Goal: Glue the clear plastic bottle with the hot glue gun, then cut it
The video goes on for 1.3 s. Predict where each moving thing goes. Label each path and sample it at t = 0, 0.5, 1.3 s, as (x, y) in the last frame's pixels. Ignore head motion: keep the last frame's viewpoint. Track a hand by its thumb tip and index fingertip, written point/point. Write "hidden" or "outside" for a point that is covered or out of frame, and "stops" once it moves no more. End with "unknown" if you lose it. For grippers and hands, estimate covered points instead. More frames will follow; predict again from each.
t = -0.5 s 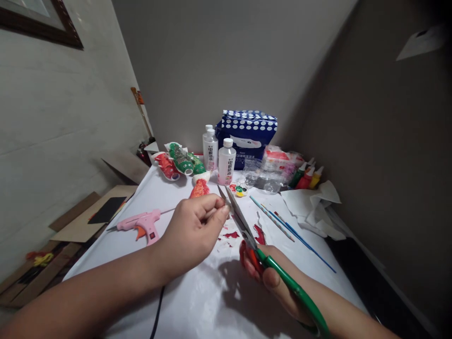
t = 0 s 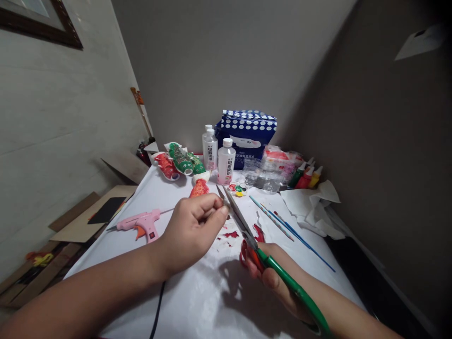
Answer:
left hand: (228, 208)/(215, 227) (227, 203)/(225, 211) (227, 206)/(222, 219)

